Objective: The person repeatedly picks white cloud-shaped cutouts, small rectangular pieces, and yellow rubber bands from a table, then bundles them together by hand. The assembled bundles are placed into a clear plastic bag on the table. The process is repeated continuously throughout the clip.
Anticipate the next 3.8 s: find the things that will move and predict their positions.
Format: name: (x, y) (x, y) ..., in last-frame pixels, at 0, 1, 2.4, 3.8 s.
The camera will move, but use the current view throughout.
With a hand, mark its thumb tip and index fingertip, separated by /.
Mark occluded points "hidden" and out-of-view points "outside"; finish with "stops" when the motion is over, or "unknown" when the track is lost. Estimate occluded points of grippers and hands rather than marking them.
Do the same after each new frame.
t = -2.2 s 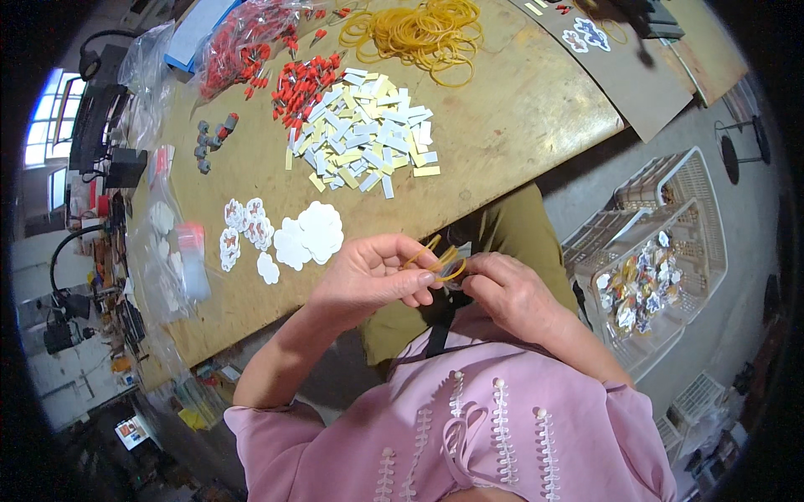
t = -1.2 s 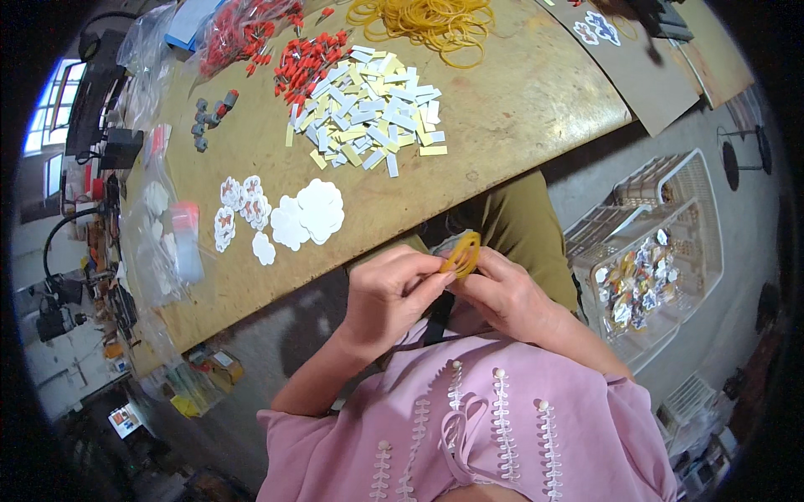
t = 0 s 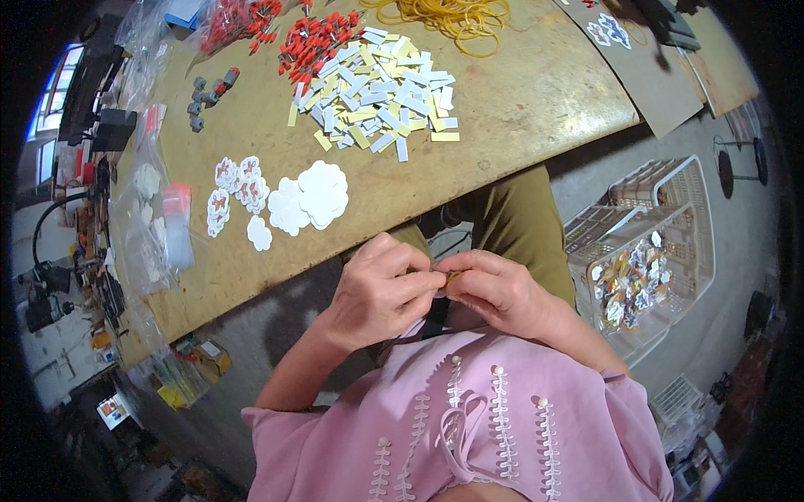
bunch of yellow rubber bands: (450, 277) hidden (437, 268) hidden
small clear zip bag: (443, 281) (436, 271) (439, 261) hidden
left hand: (429, 288)/(436, 279) (440, 292)/(440, 269) (444, 264)/(439, 254) (265, 275)/(258, 276)
right hand: (447, 301)/(447, 289) (456, 285)/(454, 276) (462, 251)/(457, 243) (527, 227)/(524, 221)

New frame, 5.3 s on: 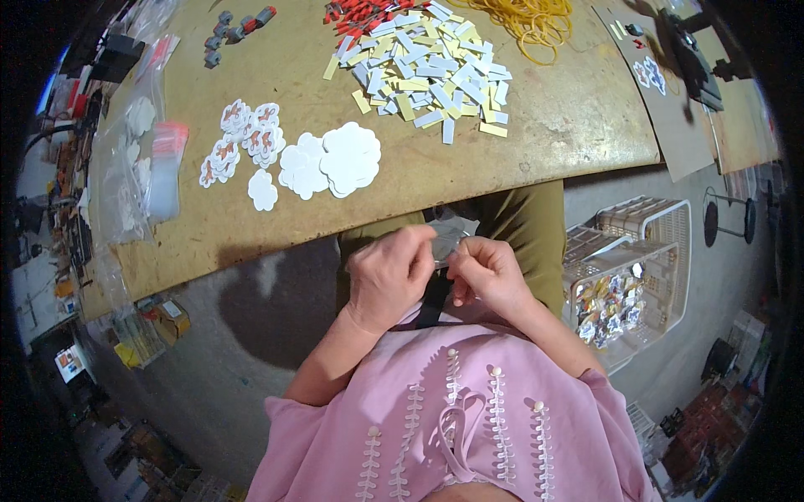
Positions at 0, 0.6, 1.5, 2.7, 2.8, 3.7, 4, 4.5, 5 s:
small clear zip bag: (445, 255) (442, 279) (431, 278) (429, 268) (430, 275) stops
large white cloud-shaped cutout: (350, 153) (350, 153) (350, 153) (420, 269) hidden hidden hidden hidden hidden
left hand: (430, 246)/(429, 242) (416, 291)/(421, 278) (349, 196)/(338, 170) (398, 295)/(403, 288) (407, 291)/(410, 284) (417, 284)/(416, 282) (306, 226)/(299, 210) (275, 209)/(261, 187) (265, 198)/(265, 192)
right hand: (448, 257)/(453, 275) (473, 293)/(452, 275) (462, 294)/(441, 280) (447, 300)/(434, 282) (439, 307)/(424, 290) (460, 291)/(442, 280) (467, 287)/(450, 275) (462, 283)/(446, 276) (461, 283)/(448, 275)

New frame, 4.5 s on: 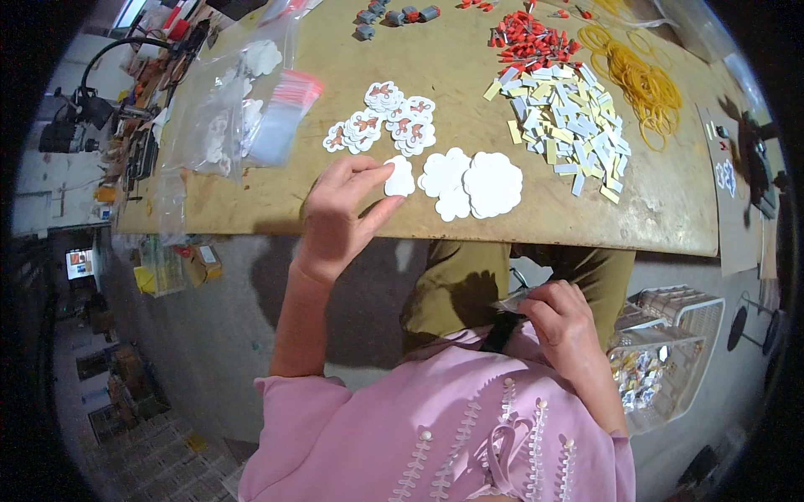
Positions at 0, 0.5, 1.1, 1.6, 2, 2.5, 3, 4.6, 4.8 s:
small clear zip bag: (511, 302) (512, 302) (521, 292) (525, 291) (533, 298) (547, 286) (541, 277) (552, 283) (556, 280)
small white cloud-shaped cutout: (398, 177) (400, 175) (536, 308) hidden hidden hidden hidden hidden hidden
left hand: (392, 196)/(388, 172) (386, 183)/(389, 177) (503, 311)/(513, 304) (479, 264)/(498, 257) (552, 190)/(546, 170) (547, 213)/(550, 205) (501, 248)/(514, 240) (476, 37)/(462, 29) (458, 39)/(448, 30)
right hand: (535, 318)/(526, 307) (534, 317)/(526, 307) (526, 326)/(526, 308) (533, 326)/(533, 305) (540, 326)/(539, 306) (551, 319)/(556, 300) (548, 319)/(550, 296) (557, 313)/(557, 298) (564, 314)/(566, 298)

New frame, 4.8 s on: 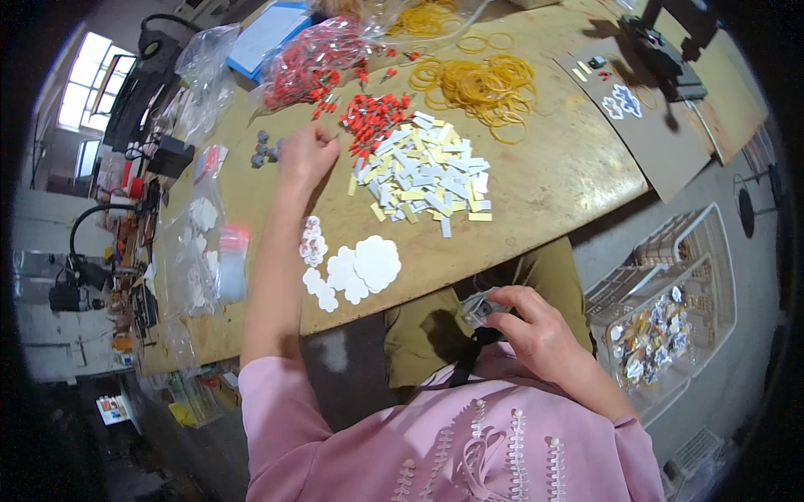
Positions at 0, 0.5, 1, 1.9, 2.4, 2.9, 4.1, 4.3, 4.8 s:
small clear zip bag: (480, 307) (492, 308) (498, 308) (498, 306) (487, 308) (488, 306) (494, 306) (489, 309) (484, 311)
small red pins: (337, 137) (490, 295) hidden hidden hidden hidden hidden hidden hidden
bunch of yellow rubber bands: hidden hidden hidden (458, 90) (487, 254) (478, 258) (483, 137) (452, 194) (491, 302)
left hand: (330, 141)/(322, 137) (478, 302)/(495, 287) (465, 131)/(496, 115) (449, 78)/(453, 75) (464, 240)/(479, 241) (461, 248)/(473, 256) (479, 145)/(476, 127) (450, 191)/(459, 166) (469, 318)/(473, 305)
right hand: (503, 332)/(495, 319) (496, 326)/(494, 310) (513, 336)/(512, 322) (508, 348)/(516, 322) (506, 337)/(503, 323) (502, 337)/(499, 324) (508, 339)/(508, 322) (502, 333)/(501, 319) (486, 339)/(476, 324)

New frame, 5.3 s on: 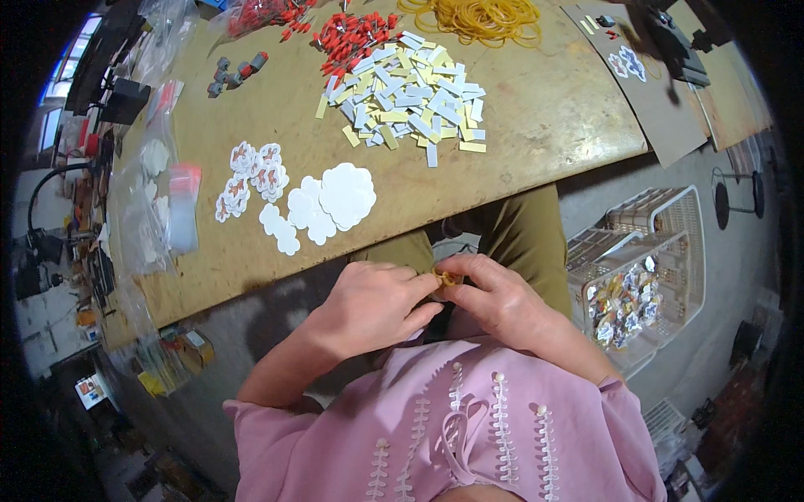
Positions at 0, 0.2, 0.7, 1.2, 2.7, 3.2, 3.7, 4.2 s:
small clear zip bag: (446, 286) (444, 283) (438, 275) (445, 283) (462, 265) (458, 281) (469, 267) (469, 270)
small rectangular pieces: hidden hidden hidden hidden hidden (450, 258) (472, 241) hidden
small red pins: hidden hidden hidden hidden hidden (470, 254) (487, 239) (485, 248)
bunch of yellow rubber bands: (446, 280) (441, 289) (436, 281) (448, 278) (452, 271) (457, 291) (468, 266) (471, 276)
left hand: (435, 307)/(427, 291) (434, 314)/(424, 294) (431, 298)/(430, 262) (436, 276)/(438, 269) (440, 277)/(439, 258) (449, 279)/(460, 262) (429, 270)/(435, 259) (448, 270)/(452, 265)
right hand: (457, 307)/(447, 289) (450, 318)/(443, 299) (462, 295)/(453, 282) (463, 284)/(460, 275) (486, 241)/(480, 240) (480, 257)/(460, 255) (482, 261)/(471, 242) (496, 260)/(487, 248)

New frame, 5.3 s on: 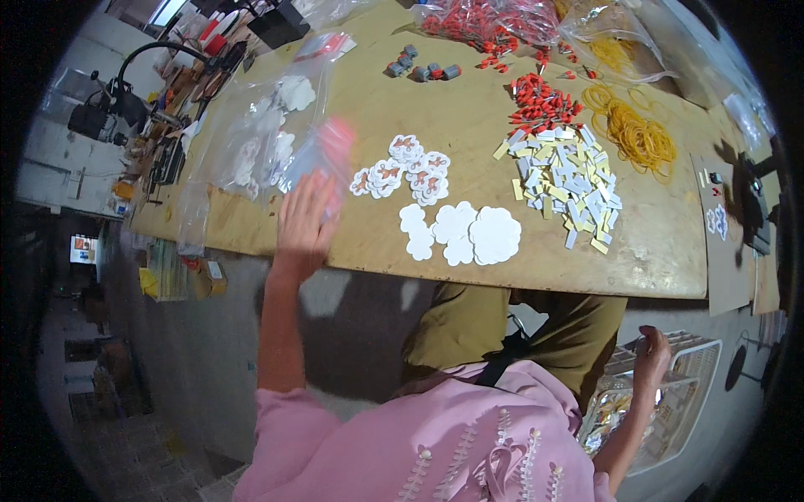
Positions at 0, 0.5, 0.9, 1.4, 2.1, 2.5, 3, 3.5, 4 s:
small clear zip bag: (319, 161) (320, 188) (313, 187) (497, 324) (516, 343) (512, 333) (513, 335) (518, 333) (503, 348)
stack of clear zip bags with red tops: (315, 157) (315, 165) (317, 168) (325, 178) stops
left hand: (336, 215)/(330, 178) (325, 220)/(319, 214) (315, 198)/(308, 199) (471, 328)/(464, 330) (510, 341)/(506, 328) (519, 338)/(511, 327) (508, 327)/(501, 328) (501, 348)/(497, 344) (469, 272)/(488, 227)
right hand: (647, 340)/(644, 329) (598, 320)/(591, 308) (580, 328)/(569, 314) (502, 345)/(506, 339) (518, 337)/(516, 349) (520, 323)/(514, 339) (514, 328)/(511, 344) (530, 330)/(529, 332) (523, 368)/(518, 355)

